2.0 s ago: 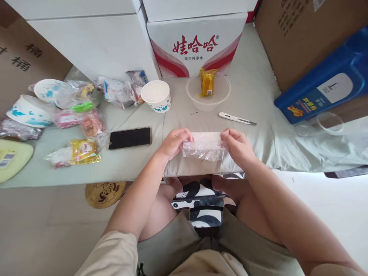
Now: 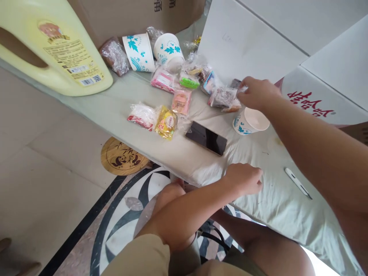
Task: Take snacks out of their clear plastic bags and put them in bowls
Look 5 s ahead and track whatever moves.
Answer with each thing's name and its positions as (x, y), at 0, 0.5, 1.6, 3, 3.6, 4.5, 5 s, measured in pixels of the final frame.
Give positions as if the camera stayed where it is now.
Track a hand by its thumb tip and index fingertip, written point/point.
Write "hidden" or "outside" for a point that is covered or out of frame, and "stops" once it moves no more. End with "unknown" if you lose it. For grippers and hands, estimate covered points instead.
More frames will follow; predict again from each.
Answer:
red, brown and white snack packets: (223, 97) (222, 100) (277, 165) (284, 173) (285, 171) (286, 162) (291, 167)
crinkled clear plastic bag: (223, 97) (222, 99) (279, 162) (287, 173) (288, 173) (289, 164) (295, 169)
white utility knife: (298, 182) (298, 182) (298, 182) (298, 182) (303, 179) (342, 196) (323, 189)
left hand: (258, 181)/(256, 181) (260, 183)/(257, 182) (287, 184)/(275, 165) (290, 179)/(280, 164) (292, 179)/(280, 156) (295, 176)/(279, 153) (305, 182)/(285, 153)
right hand: (234, 101)/(235, 89) (227, 108)/(228, 97) (268, 190)/(277, 176) (283, 185)/(274, 177) (300, 186)/(301, 172) (343, 195)/(330, 192) (314, 182)/(308, 180)

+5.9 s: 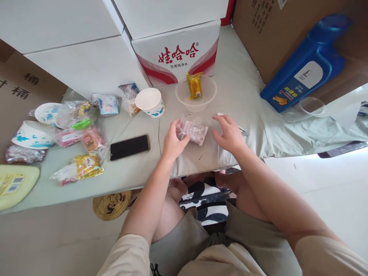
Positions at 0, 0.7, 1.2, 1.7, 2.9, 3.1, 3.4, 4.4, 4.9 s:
red, brown and white snack packets: (193, 131) (198, 134) (196, 135) (197, 136) (194, 141) (194, 140) (192, 142) (193, 138) (212, 129)
crinkled clear plastic bag: (193, 130) (198, 131) (191, 135) (196, 138) (197, 146) (197, 146) (192, 141) (189, 148) (191, 144)
left hand: (190, 133)/(180, 120) (171, 134)/(171, 130) (169, 133)/(166, 126) (182, 140)/(182, 139) (184, 132)/(182, 136) (184, 132)/(182, 136) (183, 132)/(182, 133) (177, 136)/(178, 138) (177, 135)/(179, 133)
right hand: (214, 130)/(211, 117) (228, 123)/(227, 116) (207, 141)/(198, 137) (204, 149)/(199, 147) (193, 154)/(192, 140) (193, 155)/(192, 141) (199, 155)/(192, 140) (203, 144)/(197, 137) (217, 126)/(214, 126)

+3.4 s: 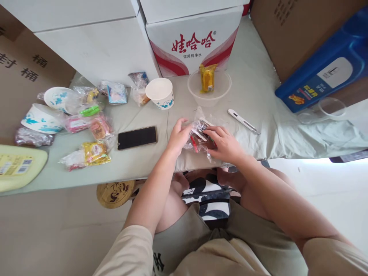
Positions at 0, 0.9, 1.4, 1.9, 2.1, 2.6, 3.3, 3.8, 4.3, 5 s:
red, brown and white snack packets: (201, 136) (204, 132) (224, 124) (211, 129) (207, 134) (204, 122) (201, 80) (200, 85) (201, 89) (204, 87)
crinkled clear plastic bag: (201, 135) (198, 141) (201, 138) (203, 144) (201, 148) (197, 146) (194, 141) (197, 142) stops
left hand: (193, 125)/(192, 126) (187, 128)/(188, 131) (187, 128)/(188, 126) (196, 126)/(196, 132) (200, 130)/(197, 136) (189, 123)/(191, 130) (183, 126)/(181, 133) (184, 128)/(183, 136) (186, 129)/(188, 135) (186, 129)/(190, 135)
right hand: (207, 149)/(201, 134) (213, 139)/(207, 131) (229, 121)/(227, 121) (215, 127)/(213, 118) (207, 135)/(205, 125) (204, 126)/(204, 113) (198, 79)/(202, 69) (198, 83)/(198, 76) (202, 92)/(203, 83) (197, 77)/(195, 73)

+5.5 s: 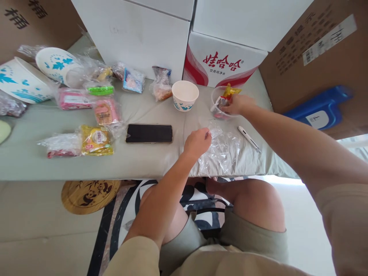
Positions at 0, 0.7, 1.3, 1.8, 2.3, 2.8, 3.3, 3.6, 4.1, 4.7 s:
crinkled clear plastic bag: (219, 150) (221, 150) (220, 150) (220, 150) (211, 147) (212, 139) (215, 137) (218, 135) (221, 142) (239, 145)
left hand: (208, 134)/(209, 141) (209, 135)/(210, 142) (208, 136)/(211, 142) (209, 136)/(211, 143) (202, 131)/(202, 138) (188, 115)/(187, 117) (188, 126)/(187, 119) (192, 123)/(189, 115) (218, 159)/(217, 160) (216, 149)/(206, 147)

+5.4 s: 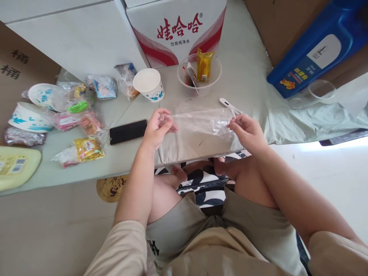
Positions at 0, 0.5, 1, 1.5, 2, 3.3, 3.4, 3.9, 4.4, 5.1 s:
crinkled clear plastic bag: (202, 123) (205, 122) (204, 127) (206, 144) (186, 135) (195, 127) (196, 133) (197, 122) (196, 120) (201, 108)
left hand: (174, 121)/(169, 116) (173, 120)/(173, 117) (176, 126)/(177, 112) (183, 130)/(189, 117) (172, 121)/(172, 105) (183, 113)/(186, 124) (190, 122)/(188, 124) (189, 121)/(186, 113) (185, 122)/(188, 115) (190, 119)/(186, 113)
right hand: (229, 124)/(231, 124) (229, 119)/(232, 116) (228, 130)/(230, 117) (223, 153)/(219, 143) (191, 145)/(193, 145) (213, 103)/(208, 121) (204, 110)/(206, 118) (201, 115)/(205, 111) (201, 116)/(203, 113) (204, 114)/(209, 116)

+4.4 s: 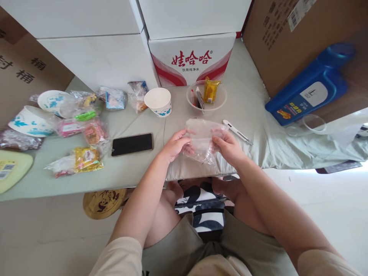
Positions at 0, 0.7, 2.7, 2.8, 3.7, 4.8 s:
crinkled clear plastic bag: (203, 140) (209, 130) hidden hidden hidden hidden
orange snack in a clear bag: (138, 103) (138, 103) (134, 107) (134, 108) (173, 110) (202, 136)
right hand: (209, 137)/(211, 134) (212, 136)/(216, 137) (136, 114)/(133, 107) (137, 112)/(134, 107) (163, 117)/(171, 99) (216, 128)/(215, 131)

